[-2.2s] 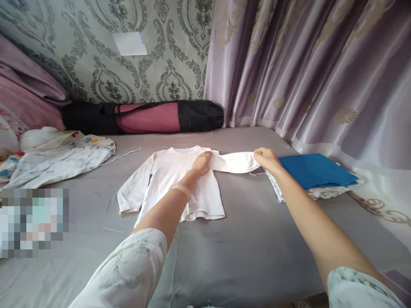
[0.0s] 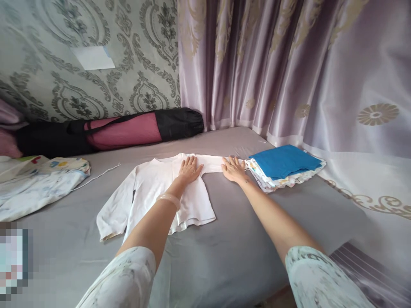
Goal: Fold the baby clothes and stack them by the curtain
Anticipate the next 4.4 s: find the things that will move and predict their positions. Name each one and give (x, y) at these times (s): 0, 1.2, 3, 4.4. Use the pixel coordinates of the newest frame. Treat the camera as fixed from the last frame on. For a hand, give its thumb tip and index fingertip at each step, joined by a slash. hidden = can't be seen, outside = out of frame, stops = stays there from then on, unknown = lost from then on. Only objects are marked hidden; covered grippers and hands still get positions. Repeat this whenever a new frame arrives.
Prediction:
left hand: (202, 166)/(197, 159) (137, 221)/(139, 209) (59, 193)/(64, 201) (130, 179)/(128, 173)
right hand: (223, 165)/(223, 159) (175, 163)/(179, 154) (139, 173)/(147, 164) (144, 172)/(144, 165)

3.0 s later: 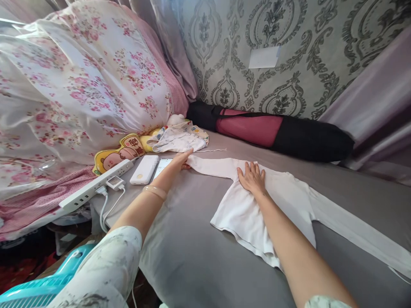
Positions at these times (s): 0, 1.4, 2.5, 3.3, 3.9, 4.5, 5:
white long-sleeved baby shirt: (266, 208) (267, 208) (265, 210) (265, 210) (270, 214) stops
left hand: (195, 151)/(193, 158) (231, 169)/(229, 162) (216, 171)/(219, 163) (213, 182)/(208, 181) (222, 217)/(213, 218) (222, 221)/(211, 214) (240, 213)/(234, 211)
right hand: (239, 168)/(246, 163) (243, 170)/(244, 163) (300, 198)/(304, 190) (322, 241)/(317, 244) (306, 274)/(314, 288) (321, 282)/(323, 279) (330, 244)/(325, 245)

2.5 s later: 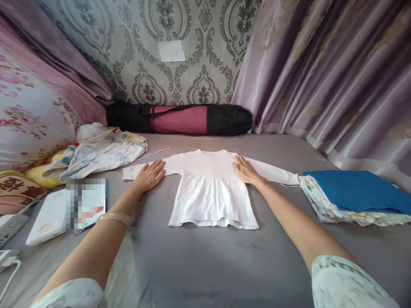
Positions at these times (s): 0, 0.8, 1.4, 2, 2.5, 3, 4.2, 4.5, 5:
left hand: (163, 171)/(165, 163) (161, 183)/(157, 185) (179, 212)/(171, 217) (177, 215)/(167, 215) (191, 199)/(187, 200) (261, 230)/(255, 222) (224, 199)/(217, 185) (226, 204)/(219, 187) (225, 232)/(224, 210)
right hand: (234, 164)/(235, 157) (250, 187)/(249, 191) (246, 214)/(251, 220) (254, 214)/(254, 211) (253, 187)/(252, 189) (250, 176)/(244, 175) (223, 180)/(226, 171) (227, 182)/(229, 171) (236, 218)/(228, 201)

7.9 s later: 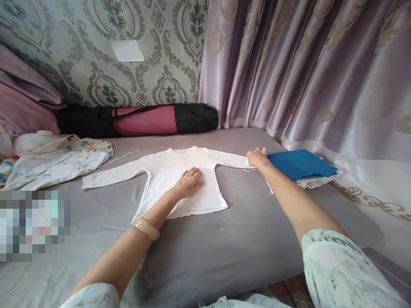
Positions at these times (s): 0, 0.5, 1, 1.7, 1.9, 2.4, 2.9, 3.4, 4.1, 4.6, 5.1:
left hand: (202, 183)/(203, 175) (205, 182)/(204, 173) (206, 180)/(204, 175) (211, 159)/(211, 154) (215, 161)/(211, 153) (219, 165)/(211, 152) (196, 151)/(193, 149) (175, 150)/(177, 154) (173, 154)/(177, 150) (170, 160)/(174, 155) (169, 162)/(174, 154)

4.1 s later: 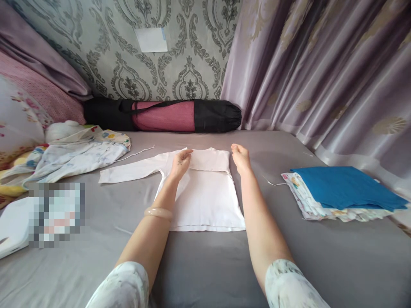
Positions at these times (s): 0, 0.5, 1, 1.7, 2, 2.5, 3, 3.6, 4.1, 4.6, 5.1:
left hand: (190, 156)/(193, 152) (185, 161)/(189, 156) (184, 163)/(190, 155) (193, 163)/(193, 157) (194, 163)/(191, 157) (194, 162)/(191, 156) (194, 163)/(189, 156) (187, 158)/(183, 151) (170, 159)/(168, 154) (169, 160)/(166, 154) (166, 159)/(164, 154)
right hand: (234, 147)/(230, 144) (213, 160)/(219, 154) (213, 160)/(220, 154) (196, 164)/(196, 156) (205, 164)/(210, 155) (216, 161)/(221, 154) (215, 158)/(221, 151) (206, 156)/(210, 149) (200, 157)/(203, 149) (183, 164)/(185, 156) (177, 156)/(181, 149)

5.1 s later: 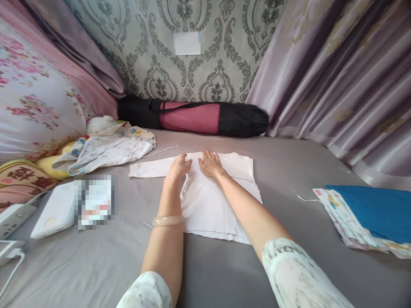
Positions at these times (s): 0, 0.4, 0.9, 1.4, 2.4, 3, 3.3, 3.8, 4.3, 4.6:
left hand: (190, 160)/(187, 155) (190, 161)/(187, 156) (191, 161)/(188, 156) (180, 150)/(180, 148) (141, 169)/(130, 168) (140, 157)/(130, 154) (141, 146)/(137, 140) (155, 132)/(152, 127) (216, 138)/(211, 131) (195, 144)/(194, 138)
right hand: (200, 158)/(204, 151) (200, 157)/(203, 151) (224, 159)/(232, 154) (234, 157)/(239, 152) (205, 163)/(207, 154) (192, 161)/(189, 162) (186, 168)/(189, 160) (183, 174)/(188, 155) (228, 153)/(217, 157) (236, 152)/(225, 154)

